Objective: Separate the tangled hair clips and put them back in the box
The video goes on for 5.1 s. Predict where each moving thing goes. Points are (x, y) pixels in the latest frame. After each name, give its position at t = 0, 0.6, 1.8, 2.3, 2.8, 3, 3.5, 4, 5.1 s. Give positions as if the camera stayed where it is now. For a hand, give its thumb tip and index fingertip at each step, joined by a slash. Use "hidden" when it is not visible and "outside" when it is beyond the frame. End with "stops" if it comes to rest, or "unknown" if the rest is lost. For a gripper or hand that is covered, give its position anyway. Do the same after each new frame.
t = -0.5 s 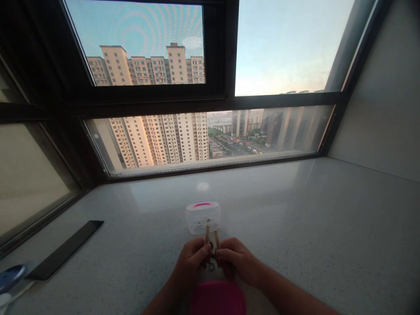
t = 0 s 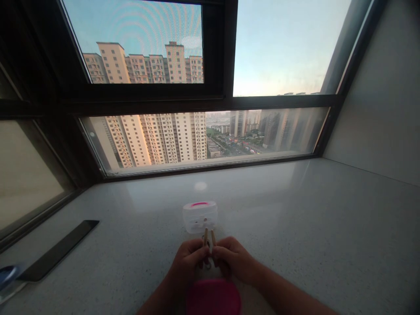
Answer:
beige hair clip: (205, 238) (200, 235) (200, 234) (200, 233) (199, 232) (199, 232) (197, 229) (198, 227) (201, 229)
beige hair clip: (214, 239) (216, 238) (217, 231) (217, 233) (216, 231) (218, 230) (217, 227) (215, 229) (215, 230)
left hand: (210, 248)/(210, 260) (202, 242)/(201, 258) (201, 240)/(200, 257) (201, 240)/(200, 257) (200, 239)/(200, 255) stops
right hand: (213, 250)/(216, 268) (216, 248)/(220, 265) (215, 239)/(216, 255) (216, 241)/(218, 256) (216, 240)/(220, 255) (218, 238)/(220, 252) (215, 239)/(216, 251) (215, 240)/(220, 258) (214, 242)/(216, 255)

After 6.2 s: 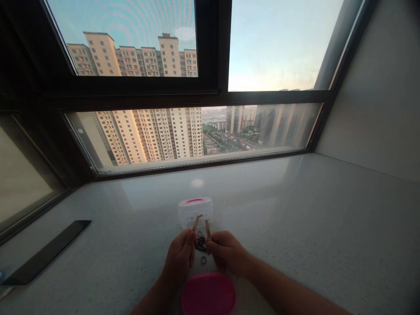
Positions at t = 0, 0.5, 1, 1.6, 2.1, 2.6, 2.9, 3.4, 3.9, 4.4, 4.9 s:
beige hair clip: (196, 225) (196, 226) (197, 225) (198, 225) (197, 226) (198, 225) (198, 225) (198, 225) (198, 226) (206, 235) (203, 238)
left hand: (194, 233)/(196, 248) (196, 233)/(196, 247) (196, 233)/(197, 248) (197, 233)/(197, 248) (198, 234)/(197, 248) (198, 233)/(197, 247) (198, 234)/(197, 248) (198, 233)/(197, 248) (198, 234)/(197, 248) (207, 243)/(207, 257) (209, 246)/(210, 262)
right hand: (206, 242)/(209, 253) (207, 239)/(209, 252) (207, 239)/(206, 249) (208, 238)/(208, 250) (208, 238)/(210, 251) (209, 238)/(207, 250) (209, 237)/(206, 250) (209, 238)/(208, 250) (208, 237)/(207, 250) (206, 245)/(209, 258) (206, 255)/(212, 268)

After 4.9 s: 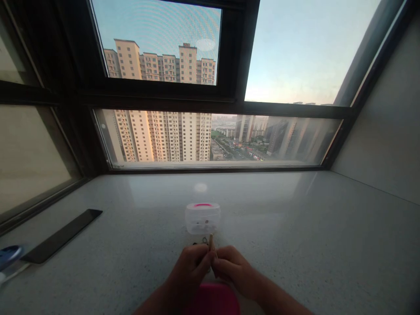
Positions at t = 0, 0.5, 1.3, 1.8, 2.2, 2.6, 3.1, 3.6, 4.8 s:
beige hair clip: (210, 244) (204, 235) (206, 237) (205, 235) (205, 235) (205, 234) (202, 230) stops
beige hair clip: (213, 243) (213, 239) (213, 238) (213, 237) (214, 236) (215, 236) stops
left hand: (216, 253)/(215, 271) (210, 243)/(210, 259) (211, 245)/(210, 261) (211, 245)/(210, 259) (211, 244)/(209, 259) (210, 244)/(208, 259) (207, 240)/(206, 255) stops
right hand: (212, 262)/(218, 278) (213, 251)/(216, 267) (213, 250)/(215, 264) (214, 250)/(215, 264) (214, 249)/(216, 264) (213, 250)/(217, 264) (216, 243)/(218, 259) (215, 245)/(218, 261) (215, 246)/(216, 263)

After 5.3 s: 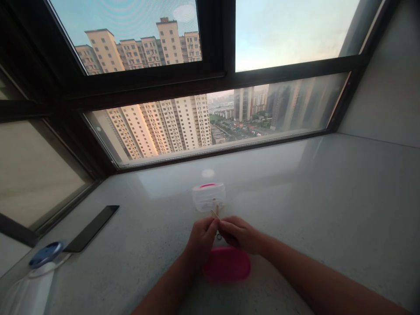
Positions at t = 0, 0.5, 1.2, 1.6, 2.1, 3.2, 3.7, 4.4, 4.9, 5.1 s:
beige hair clip: (217, 213) (203, 210) (202, 199) hidden hidden hidden hidden hidden hidden hidden
black snap hair clip: (214, 221) (214, 221) (214, 221) (214, 221) (215, 224) (217, 216) (221, 216) (217, 224) (217, 219) (208, 214)
black snap hair clip: (216, 227) (216, 227) (216, 227) (216, 227) (218, 227) (220, 217) (223, 218) (220, 225) (221, 218) (222, 215)
left hand: (219, 220)/(217, 235) (204, 208)/(201, 219) (201, 194)/(202, 205) (210, 216)/(208, 214) (207, 227)/(210, 225) (211, 218)/(212, 220) (217, 223)/(218, 224) (220, 226)/(223, 225) (214, 219)/(216, 222) (207, 215)/(207, 217)
right hand: (219, 222)/(227, 238) (220, 219)/(220, 234) (220, 220)/(221, 236) (223, 217)/(223, 216) (221, 228)/(216, 223) (223, 211)/(221, 212) (225, 212)/(225, 208) (220, 222)/(221, 220) (224, 212)/(225, 213) (227, 206)/(229, 209)

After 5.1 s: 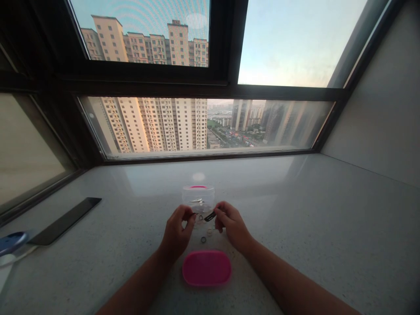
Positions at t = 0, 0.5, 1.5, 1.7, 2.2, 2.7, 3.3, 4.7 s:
black snap hair clip: (196, 214) (203, 213) (191, 207) (193, 207) (197, 210) stops
left hand: (194, 216)/(194, 218) (194, 215)/(196, 215) (192, 213)/(194, 213) (195, 213)/(196, 214) (198, 217)/(198, 219) (199, 218)/(196, 215) (200, 219)/(200, 213) (199, 219)/(200, 214)
right hand: (215, 209)/(216, 212) (212, 211)/(214, 214) (208, 224)/(207, 202) (209, 222)/(208, 205) (208, 223)/(207, 224) (211, 217)/(207, 219) stops

